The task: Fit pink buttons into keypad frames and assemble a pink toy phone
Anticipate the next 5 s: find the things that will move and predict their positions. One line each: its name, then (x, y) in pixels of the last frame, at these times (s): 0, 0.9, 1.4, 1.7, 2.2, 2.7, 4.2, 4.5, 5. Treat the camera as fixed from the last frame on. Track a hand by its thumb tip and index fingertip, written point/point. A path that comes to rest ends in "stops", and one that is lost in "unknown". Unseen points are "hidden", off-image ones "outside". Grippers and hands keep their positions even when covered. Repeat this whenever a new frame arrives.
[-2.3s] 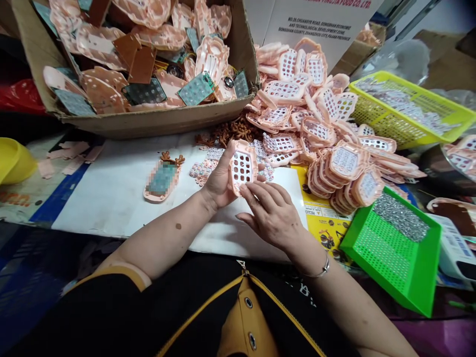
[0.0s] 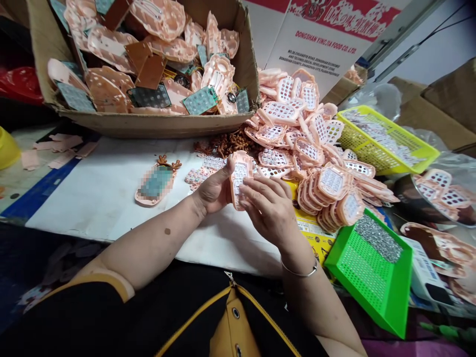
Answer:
pink toy phone keypad frame: (240, 179) (319, 199) (360, 209) stops
pink toy phone keypad frame: (275, 158) (275, 158) (275, 158) (275, 158) (275, 158) (275, 158) (243, 174) (236, 172) (231, 172)
white keypad button sheet: (239, 178) (320, 197) (339, 201) (348, 203) (360, 205) stops
white keypad button sheet: hidden hidden hidden hidden hidden hidden (234, 193) (264, 183) (264, 179)
left hand: (231, 152)/(257, 166) (254, 173)/(275, 187) (256, 169)/(270, 184) (256, 170)/(270, 184) (256, 173)/(270, 185) (239, 153)/(253, 167) (228, 155)/(258, 159) (230, 155)/(249, 163) (228, 149)/(245, 160)
right hand: (245, 200)/(239, 188) (314, 225)/(324, 205) (346, 211)/(341, 201) (350, 211)/(345, 200) (353, 211)/(343, 204) (366, 204)/(357, 195) (237, 204)/(236, 200) (279, 186)/(275, 187) (279, 178)/(276, 183)

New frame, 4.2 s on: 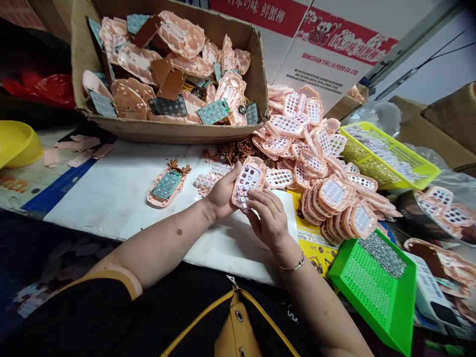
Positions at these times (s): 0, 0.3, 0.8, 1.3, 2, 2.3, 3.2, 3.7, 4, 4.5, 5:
pink toy phone keypad frame: (249, 180) (244, 178) (243, 178) (249, 181) (253, 183) (261, 196) (258, 192) (257, 187) (252, 184) (229, 157) (236, 162)
white keypad button sheet: (242, 198) (271, 191) (271, 187) (294, 188) (272, 192) (264, 196) (258, 193) (258, 186) (253, 182) (229, 155) (236, 161)
left hand: (238, 163)/(266, 167) (240, 162)/(257, 171) (238, 156)/(253, 168) (245, 162)/(256, 170) (250, 170)/(262, 177) (256, 183)/(270, 192) (254, 180)/(269, 191) (247, 173)/(267, 187) (239, 161)/(264, 174) (209, 135)/(237, 138) (219, 142)/(240, 142)
right hand: (244, 210)/(244, 205) (286, 194)/(281, 195) (286, 187)/(282, 191) (293, 193)/(297, 189) (281, 197)/(277, 189) (274, 195)/(268, 188) (253, 207)/(256, 187) (254, 217)/(249, 192) (265, 218)/(260, 186) (259, 193)/(256, 190) (244, 193)/(244, 193)

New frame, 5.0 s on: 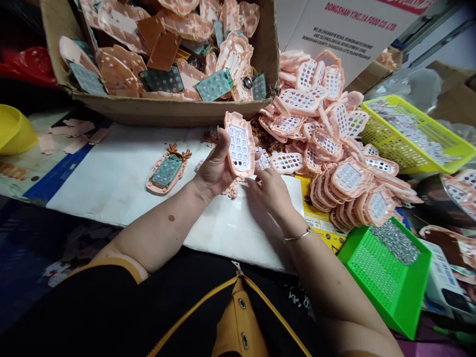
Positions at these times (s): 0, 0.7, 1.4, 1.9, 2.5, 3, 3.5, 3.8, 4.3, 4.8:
pink toy phone keypad frame: (239, 145) (240, 145) (258, 165) (260, 171) (395, 192) (385, 204) stops
pink toy phone keypad frame: (287, 162) (287, 162) (287, 162) (287, 162) (287, 162) (287, 162) (287, 162) (282, 158) (271, 170) (257, 171)
white keypad button sheet: (239, 144) (240, 145) (258, 164) (260, 169) (396, 190) (385, 204) stops
left hand: (220, 121)/(244, 122) (221, 126)/(246, 127) (251, 154)/(272, 153) (254, 147)/(279, 155) (268, 150)/(274, 165) (267, 151)/(273, 165) (258, 145)/(267, 161) (249, 138)/(262, 156) (259, 148)/(270, 162) (254, 169)/(277, 157)
right hand: (248, 179)/(248, 179) (265, 197)/(260, 192) (269, 185)/(258, 182) (250, 204)/(247, 189) (385, 202)/(379, 201) (384, 209)/(371, 209) (318, 166)/(310, 165) (294, 160)/(286, 157) (283, 166)/(280, 162) (266, 170)/(269, 169)

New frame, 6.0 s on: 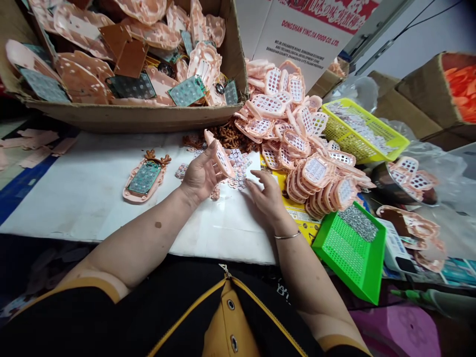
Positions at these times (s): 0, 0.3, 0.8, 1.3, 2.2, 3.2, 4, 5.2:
pink toy phone keypad frame: (221, 156) (220, 154) (225, 158) (243, 180) (219, 151) (214, 148) (239, 170) (263, 181)
white keypad button sheet: hidden (237, 181) (261, 179) (244, 173) (220, 152) (216, 149) (240, 170) (265, 181)
left hand: (216, 138)/(223, 143) (216, 139)/(225, 143) (222, 145)/(229, 146) (237, 177)/(252, 169) (210, 136)/(219, 134) (205, 134)/(215, 130) (236, 161)/(246, 163) (234, 156)/(239, 156)
right hand: (247, 180)/(248, 173) (237, 184)/(235, 177) (267, 189)/(266, 179) (253, 190)/(243, 178) (246, 182)/(245, 179) (241, 176)/(237, 175) (245, 196)/(239, 188) (276, 158)/(274, 160)

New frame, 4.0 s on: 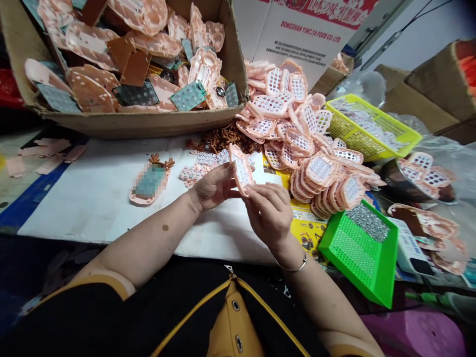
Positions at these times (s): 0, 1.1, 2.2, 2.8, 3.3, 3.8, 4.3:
pink toy phone keypad frame: (241, 171) (266, 182) stops
pink toy phone keypad frame: hidden (274, 154) (235, 170) (228, 155) (216, 154) (236, 175) (238, 179)
white keypad button sheet: (242, 171) (270, 182) stops
left hand: (238, 162)/(248, 164) (236, 157)/(241, 157) (222, 161)/(247, 153) (221, 148)/(237, 145) (198, 132)/(221, 129) (232, 156)/(247, 161) (230, 154)/(250, 165)
right hand: (247, 196)/(241, 188) (279, 158)/(277, 160) (240, 201)/(230, 198) (271, 162)/(265, 142) (233, 190)/(230, 189) (259, 184)/(261, 181) (247, 194)/(241, 198)

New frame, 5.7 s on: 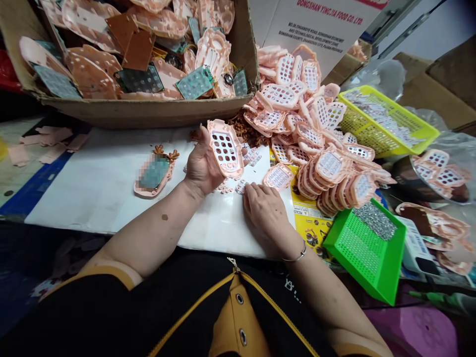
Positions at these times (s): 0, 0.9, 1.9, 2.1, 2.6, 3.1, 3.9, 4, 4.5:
pink toy phone keypad frame: (225, 150) (231, 153) (247, 172) (247, 173) (243, 167) (249, 172) (282, 175) (282, 173) (279, 175)
white keypad button sheet: (242, 186) (249, 221) (246, 166) (247, 166) (243, 165) (248, 171) (282, 174) (282, 172) (279, 175)
left hand: (201, 124)/(232, 123) (207, 126)/(236, 127) (237, 146)/(261, 156) (238, 142)/(263, 151) (220, 134)/(254, 144) (231, 137)/(258, 147) (241, 144)/(251, 156) (241, 144)/(250, 156) (235, 140)/(244, 151)
right hand: (248, 195)/(246, 193) (253, 230)/(249, 219) (256, 189)/(242, 174) (250, 190)/(240, 178) (235, 208)/(255, 178) (242, 203)/(250, 194) (271, 185)/(274, 188) (266, 186)/(273, 190) (275, 151)/(276, 149)

